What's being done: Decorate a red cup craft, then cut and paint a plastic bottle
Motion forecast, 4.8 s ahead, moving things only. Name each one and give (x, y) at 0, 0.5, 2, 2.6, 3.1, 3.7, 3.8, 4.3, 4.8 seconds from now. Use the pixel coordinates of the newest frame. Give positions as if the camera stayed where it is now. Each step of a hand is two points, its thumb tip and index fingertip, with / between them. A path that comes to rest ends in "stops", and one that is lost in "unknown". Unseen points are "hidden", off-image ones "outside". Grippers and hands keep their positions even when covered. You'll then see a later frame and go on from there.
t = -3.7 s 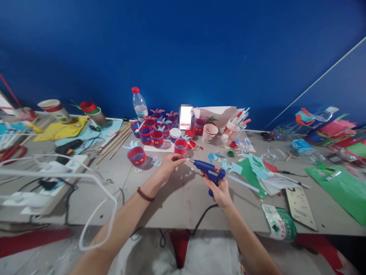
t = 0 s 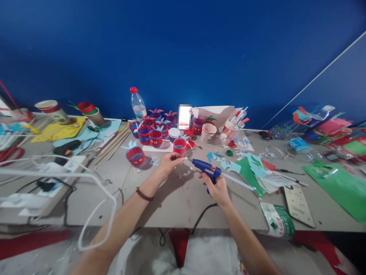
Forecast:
blue hot glue gun: (208, 170) (209, 179) (196, 196) stops
red cup with blue trim and leaves: (180, 147) (180, 147) (180, 147) (180, 147) (179, 147) (186, 155) (186, 155) stops
small white paper eye: (186, 158) (180, 151) (175, 148) (175, 148) (173, 147) (180, 152) (183, 154) (184, 155) (185, 156)
left hand: (188, 157)/(182, 159) (180, 151)/(177, 154) (175, 148)/(173, 150) (176, 149)/(173, 150) (174, 147)/(172, 150) (178, 154)/(179, 154) (180, 157)/(181, 156) (181, 159)/(183, 159) (183, 160)/(184, 159)
right hand: (202, 174)/(200, 178) (216, 175)/(205, 186) (202, 210)/(199, 193) (204, 202)/(203, 202) (184, 150)/(180, 145) (194, 153)/(192, 153) (194, 154)/(193, 155) (195, 156)/(194, 155) (197, 157)/(194, 156)

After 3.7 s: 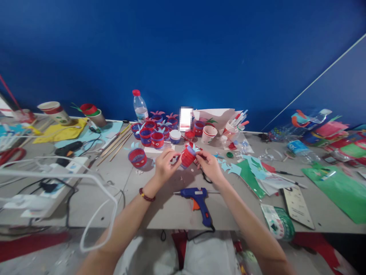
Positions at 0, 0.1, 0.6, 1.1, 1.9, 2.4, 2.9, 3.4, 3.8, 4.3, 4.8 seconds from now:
small white paper eye: (182, 154) (185, 156) (186, 157) (187, 157) (189, 157) (188, 159) hidden hidden hidden hidden hidden
left hand: (180, 156)/(181, 156) (182, 159)/(183, 158) (183, 161)/(185, 160) (185, 162)/(186, 161) (186, 163)/(188, 161) (189, 159)/(187, 151) (189, 159)/(187, 153) (191, 165)/(188, 151) stops
right hand: (195, 154)/(193, 155) (195, 156)/(194, 157) (197, 157)/(195, 157) (198, 159)/(196, 158) (199, 157)/(196, 157) (198, 158)/(197, 158) (198, 160)/(196, 158) (194, 167)/(191, 165) (196, 170)/(191, 167) stops

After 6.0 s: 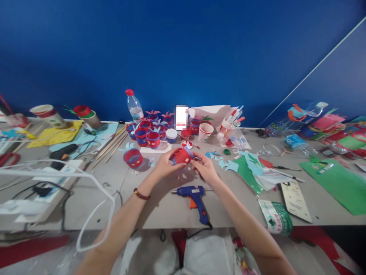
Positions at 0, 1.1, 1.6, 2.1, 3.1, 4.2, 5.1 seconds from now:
red cup with blue trim and leaves: (181, 157) (175, 152) stops
small white paper eye: hidden hidden hidden (186, 180) (186, 178) (186, 161) (186, 162)
left hand: (186, 164)/(182, 149) (178, 158)/(171, 143) (176, 156)/(169, 138) (172, 151)/(172, 151) (170, 150)/(174, 146) (184, 162)/(182, 165) (187, 163)/(185, 164)
right hand: (190, 161)/(188, 155) (190, 168)/(189, 169) (191, 168)/(189, 168) (191, 168)/(187, 168) (187, 173)/(183, 173) (188, 163)/(187, 164) (188, 164)/(187, 163)

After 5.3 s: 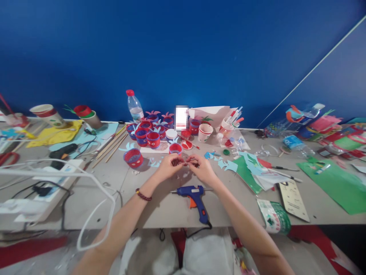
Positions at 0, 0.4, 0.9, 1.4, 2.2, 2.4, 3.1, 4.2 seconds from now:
blue hot glue gun: (194, 196) (194, 196) (194, 195) (205, 195) (207, 163) (207, 164) stops
small white paper eye: (186, 162) (187, 160) (187, 160) (186, 159) (183, 155) stops
left hand: (187, 163)/(184, 164) (186, 162)/(184, 163) (186, 161)/(184, 162) (186, 161)/(183, 161) (182, 154)/(179, 156) (183, 154)/(179, 156) stops
right hand: (190, 164)/(187, 162) (198, 181)/(200, 184) (194, 206)/(204, 208) (205, 207)/(204, 203) (203, 166)/(199, 168) (202, 169)/(199, 171) (201, 172)/(201, 176) (201, 172)/(205, 179)

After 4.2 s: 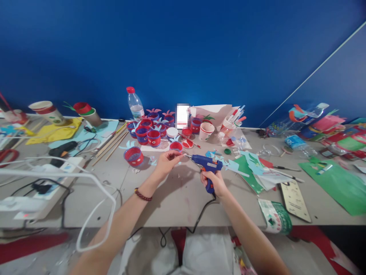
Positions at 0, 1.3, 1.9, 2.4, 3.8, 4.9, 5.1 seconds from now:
right hand: (202, 172)/(206, 178) (200, 173)/(200, 174) stops

